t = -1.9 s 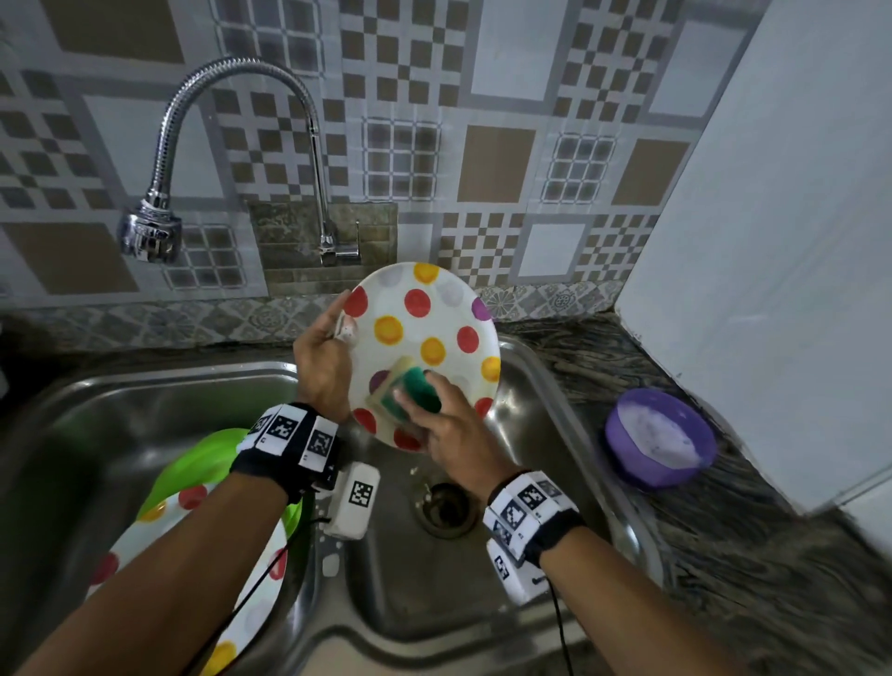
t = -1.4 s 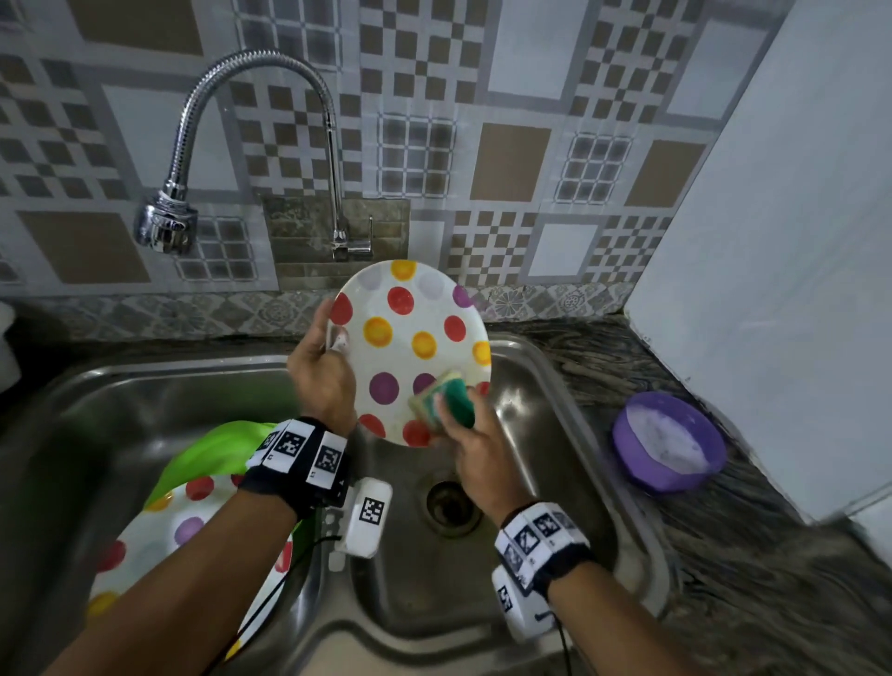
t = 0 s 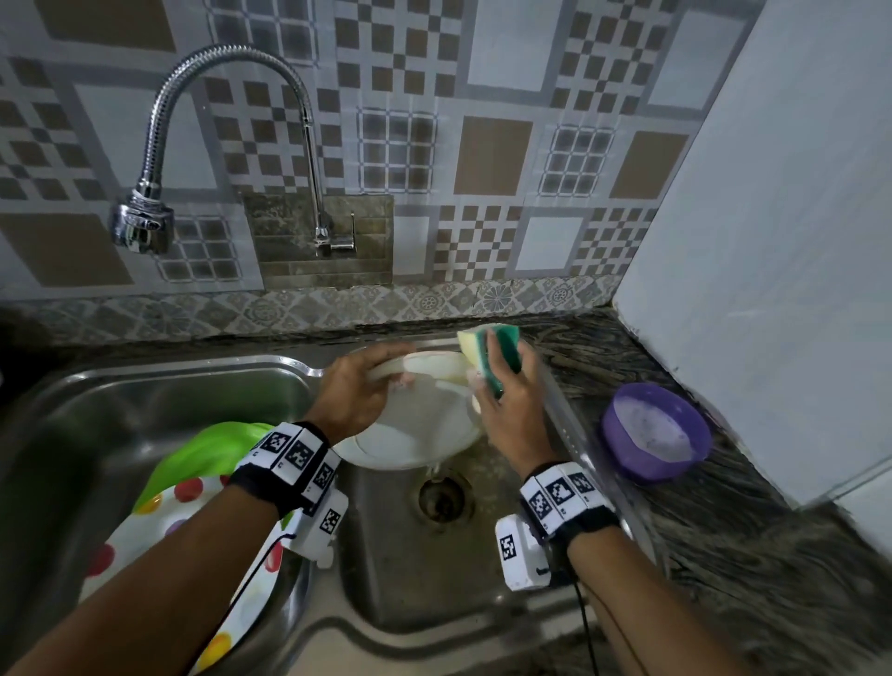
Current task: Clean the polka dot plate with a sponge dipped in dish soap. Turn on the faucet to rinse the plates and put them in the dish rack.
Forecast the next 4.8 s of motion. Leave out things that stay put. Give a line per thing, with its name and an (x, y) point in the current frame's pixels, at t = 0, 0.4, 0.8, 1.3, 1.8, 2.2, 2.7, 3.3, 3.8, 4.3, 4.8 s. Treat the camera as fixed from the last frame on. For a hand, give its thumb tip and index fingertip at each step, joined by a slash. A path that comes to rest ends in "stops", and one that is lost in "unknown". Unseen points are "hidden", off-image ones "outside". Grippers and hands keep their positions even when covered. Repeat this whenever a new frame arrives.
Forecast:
white polka dot plate: (413, 413) (416, 421) (407, 376) (412, 324) (360, 329) (288, 359) (179, 427) (203, 500) (198, 527) stops
green and yellow sponge: (491, 350) (429, 343) (495, 356) (374, 366) (455, 335) (313, 420) (323, 407) (373, 423) (438, 418) hidden hidden
left hand: (397, 375)/(417, 358) (406, 369)/(412, 344) (356, 329)/(351, 310) (347, 296)/(344, 281) (274, 301)/(265, 287) (183, 344)/(177, 332) (135, 454)/(138, 447) (229, 572)/(254, 526) (263, 488)/(271, 471) unknown
right hand: (478, 375)/(493, 330) (423, 380)/(420, 337) (477, 364)/(493, 331) (373, 406)/(358, 374) (443, 353)/(446, 317) (316, 460)/(297, 416) (320, 430)/(318, 386) (368, 444)/(369, 401) (430, 443)/(439, 396) unknown

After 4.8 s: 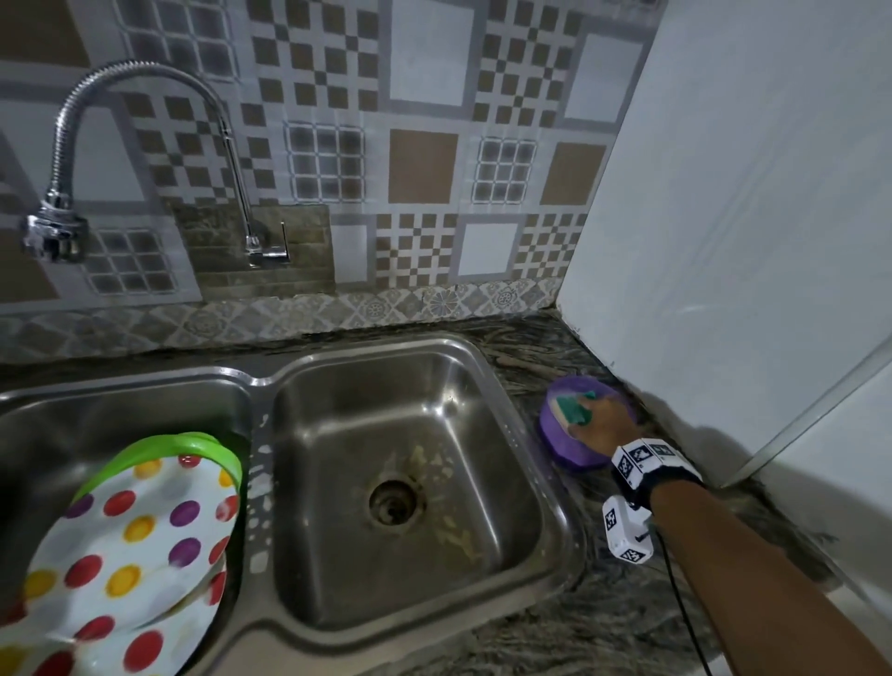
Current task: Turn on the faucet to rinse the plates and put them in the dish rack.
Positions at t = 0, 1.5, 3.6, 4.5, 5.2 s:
white polka dot plate: (132, 545) (132, 545) (131, 540) (142, 422) (96, 402)

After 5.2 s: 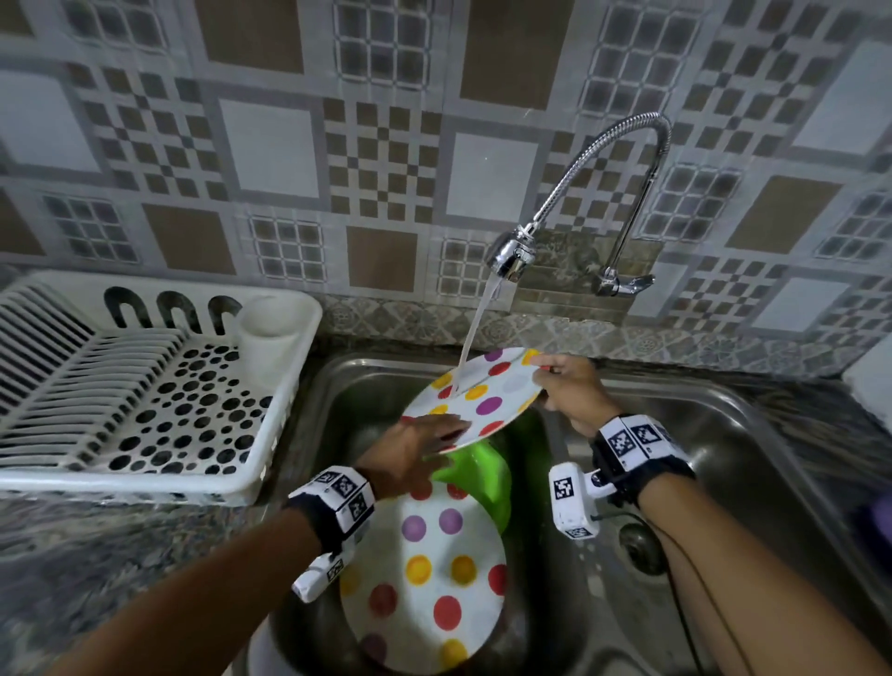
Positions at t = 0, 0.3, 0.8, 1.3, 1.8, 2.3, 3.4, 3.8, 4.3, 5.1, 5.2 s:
white polka dot plate: (474, 397) (468, 385) (512, 389) (440, 390) (431, 402) (469, 399) (54, 246) (73, 275) (89, 278) stops
left hand: (454, 466)/(467, 425) (429, 386)/(446, 356) (487, 336)/(495, 317) (385, 355)/(385, 331) (361, 388)/(362, 378) (497, 493)/(485, 424) outside outside outside (429, 443)/(431, 429) (417, 454)/(424, 451)
right hand: (535, 376)/(527, 368) (531, 334)/(521, 363) (578, 383)/(598, 360) (500, 357)/(499, 327) (464, 347)/(453, 319) (515, 354)/(512, 339) (120, 213)/(104, 197) (130, 243)/(117, 229) (150, 270)/(165, 229) (467, 456)/(470, 434) (464, 476)/(467, 451)

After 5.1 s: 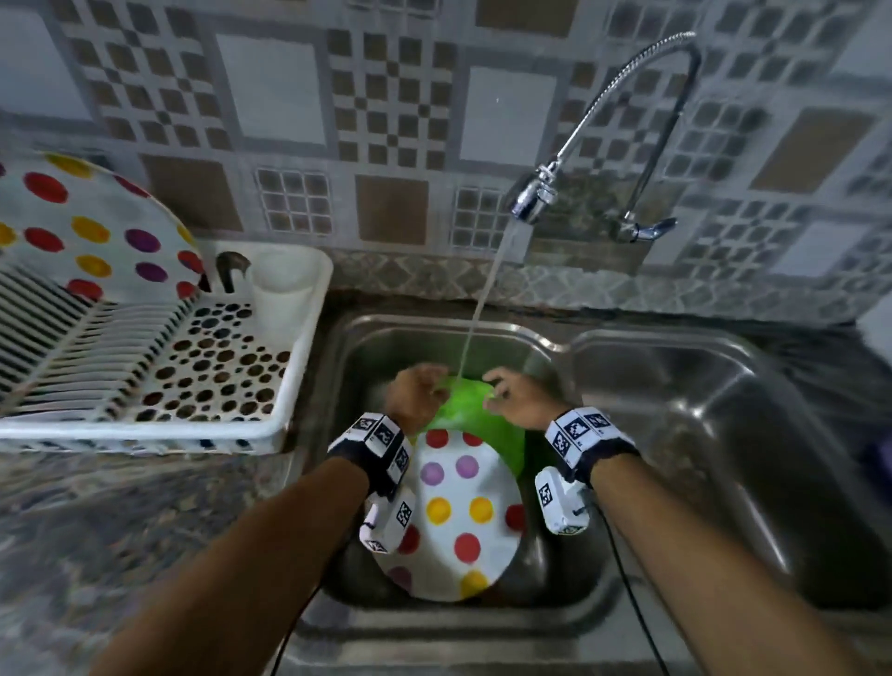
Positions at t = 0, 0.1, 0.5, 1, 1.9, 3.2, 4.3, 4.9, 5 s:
white polka dot plate: (449, 513) (449, 513) (445, 513) (475, 384) (469, 344) (519, 316) (446, 333) (475, 338) (463, 333)
left hand: (447, 392)/(447, 378) (434, 403)/(441, 400) (402, 482)/(413, 461) (435, 343)/(445, 325) (413, 317)/(421, 297) (499, 263)/(513, 248) (397, 319)/(385, 297) (447, 342)/(469, 300) (425, 312)/(450, 274)
right hand: (484, 403)/(486, 382) (482, 423)/(482, 400) (492, 470)/(484, 470) (542, 356)/(531, 352) (542, 323)/(528, 307) (584, 305)/(596, 279) (485, 283)/(482, 255) (519, 256)/(515, 271) (515, 254)/(515, 255)

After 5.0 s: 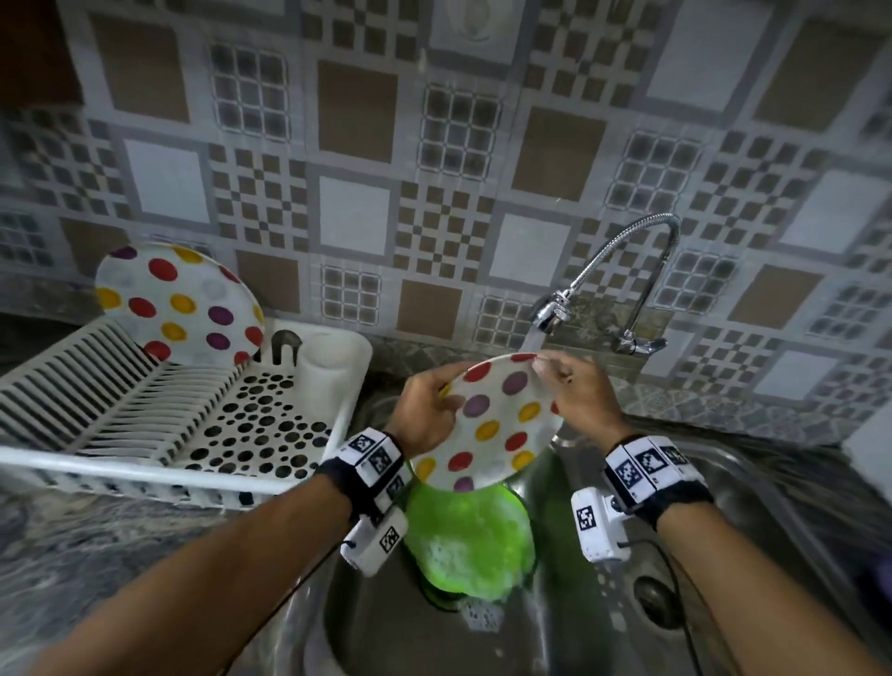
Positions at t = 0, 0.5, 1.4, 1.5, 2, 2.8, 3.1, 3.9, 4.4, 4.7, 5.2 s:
white polka dot plate: (486, 421) (291, 307) (161, 319) (163, 318) (187, 324) stops
green plastic plate: (470, 538) (470, 538) (470, 538) (470, 538) (470, 538) (470, 538) (467, 533) (463, 536) (460, 518) (467, 502) (529, 475)
left hand: (461, 400)/(485, 371) (235, 269)/(247, 221) (104, 298)/(102, 278) (106, 296)/(106, 277) (159, 253)/(163, 229) (450, 473)/(455, 464) (442, 532)/(420, 511) (428, 540)/(412, 518) (425, 489)/(415, 467) (453, 453)/(455, 441) (508, 427)/(499, 399)
right hand: (537, 360)/(536, 360) (364, 282)/(348, 241) (217, 298)/(190, 267) (214, 297)/(195, 263) (282, 307)/(276, 279) (508, 480)/(507, 465) (501, 503)/(500, 485) (505, 513)/(498, 498) (496, 486)/(488, 472) (504, 467)/(498, 451) (585, 459)/(576, 444)

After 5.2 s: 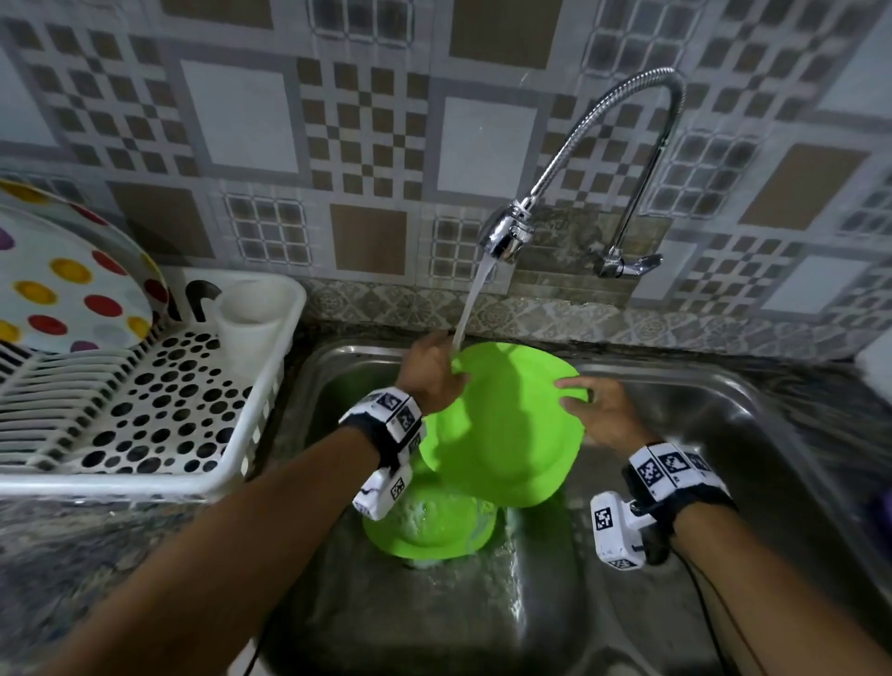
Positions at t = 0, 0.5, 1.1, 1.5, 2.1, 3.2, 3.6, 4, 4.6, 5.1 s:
green plastic plate: (502, 424) (478, 382) (498, 365) (424, 363) (462, 360) (128, 272) outside outside outside outside
left hand: (471, 377)/(461, 343) (421, 393)/(433, 384) (437, 335)/(447, 312) (354, 360)/(364, 339) (462, 419)/(437, 359) (75, 207)/(54, 160) outside outside outside (120, 263)/(130, 234)
right hand: (562, 405)/(551, 389) (540, 349)/(538, 358) (574, 349)/(579, 312) (479, 323)/(472, 301) (509, 321)/(502, 310) (259, 223)/(242, 171) outside (10, 260)/outside outside/(2, 217) (250, 319)/(257, 302)

